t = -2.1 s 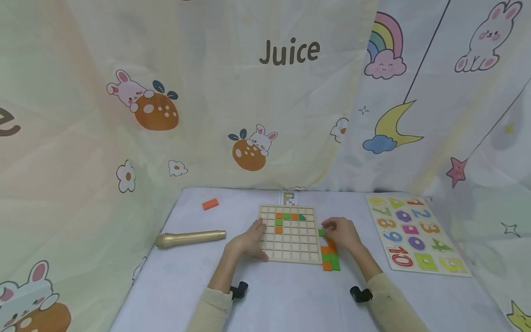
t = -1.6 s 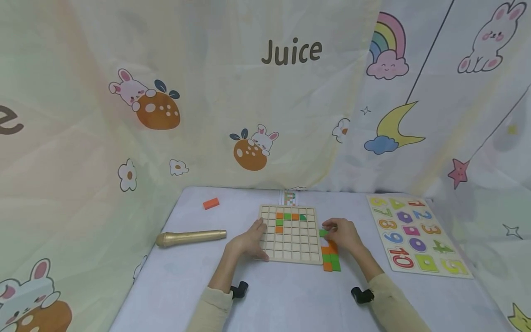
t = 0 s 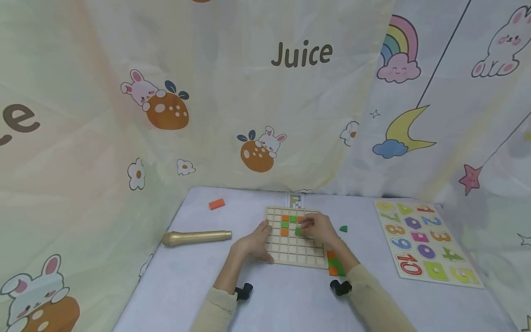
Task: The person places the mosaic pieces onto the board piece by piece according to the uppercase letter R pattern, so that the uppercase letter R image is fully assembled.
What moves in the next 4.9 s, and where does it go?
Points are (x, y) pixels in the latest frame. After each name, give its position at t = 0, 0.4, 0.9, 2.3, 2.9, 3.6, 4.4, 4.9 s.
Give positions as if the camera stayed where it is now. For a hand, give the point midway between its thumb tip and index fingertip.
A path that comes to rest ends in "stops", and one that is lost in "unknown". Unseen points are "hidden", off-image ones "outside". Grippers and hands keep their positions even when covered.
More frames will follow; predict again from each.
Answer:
orange square tile: (338, 247) (338, 247) (338, 247) (338, 247) (339, 247) (330, 239) (306, 230) (300, 233)
right hand: (301, 228) (295, 228) (295, 230) (338, 242) (340, 247) (332, 234) (309, 225) (303, 228)

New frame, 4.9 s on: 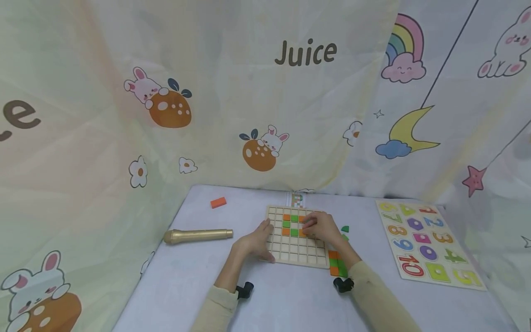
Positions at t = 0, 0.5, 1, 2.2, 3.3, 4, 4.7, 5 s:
dark green quarter-circle tile: (345, 229) (345, 229) hidden (345, 228) (318, 229) (310, 233) stops
right hand: (304, 228) (305, 227) (328, 221) (348, 230) (324, 223) (315, 229) (316, 229) (321, 228)

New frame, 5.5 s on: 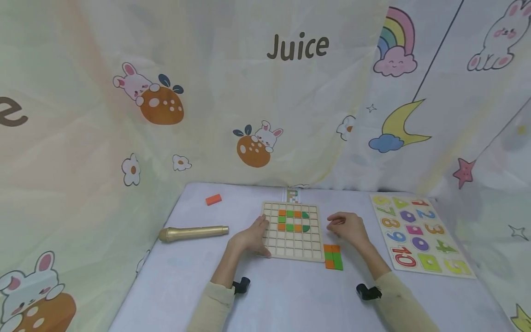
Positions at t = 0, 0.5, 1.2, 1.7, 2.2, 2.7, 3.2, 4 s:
light green square tile: hidden (338, 230) (328, 225) (317, 220) (307, 220) stops
right hand: (331, 225) (343, 231) (333, 221) (321, 215) (312, 214) (310, 217) (313, 216) (326, 234)

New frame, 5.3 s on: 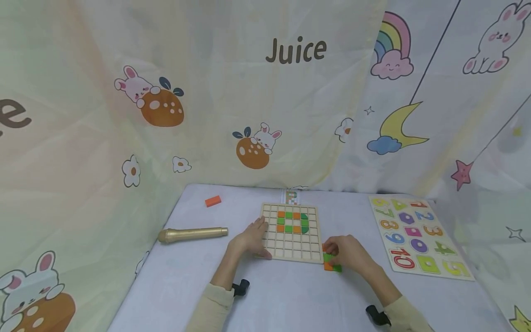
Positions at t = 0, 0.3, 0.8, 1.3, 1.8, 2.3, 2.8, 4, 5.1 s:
light green square tile: (328, 258) (327, 256) (318, 247) (294, 237) (282, 237) stops
orange square tile: (325, 249) (325, 249) hidden hidden hidden hidden hidden (325, 246) (302, 237)
right hand: (329, 259) (328, 258) (320, 242) (297, 233) (285, 232) (283, 233) (304, 229) (326, 241) (305, 231)

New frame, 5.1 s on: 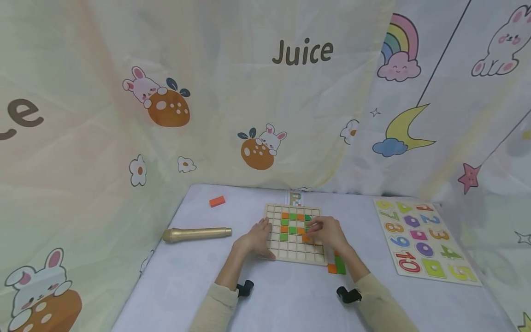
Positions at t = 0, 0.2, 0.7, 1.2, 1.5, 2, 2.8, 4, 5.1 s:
orange square tile: (306, 239) (300, 238) (293, 238) stops
orange square tile: (332, 268) (332, 268) (332, 268) (332, 268) (332, 268) (332, 268) (333, 268) (299, 240) (284, 245)
right hand: (309, 232) (304, 231) (296, 233) (298, 232) (310, 232) (325, 251) (330, 264) (302, 233) (285, 241)

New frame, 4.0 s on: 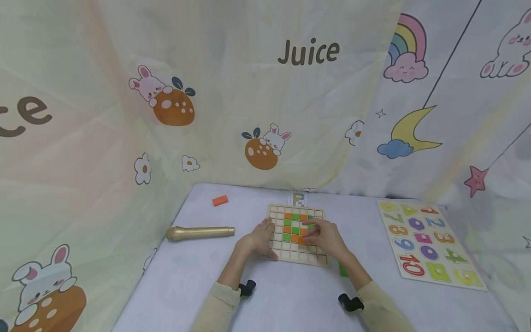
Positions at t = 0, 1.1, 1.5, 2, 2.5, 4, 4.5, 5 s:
orange square tile: (302, 241) (287, 245) stops
light green square tile: (344, 271) (344, 271) (344, 271) (344, 271) (345, 272) (315, 250) (304, 247) (304, 247)
right hand: (305, 234) (288, 242) (294, 240) (324, 245) (344, 268) (317, 246) (306, 242) (312, 240)

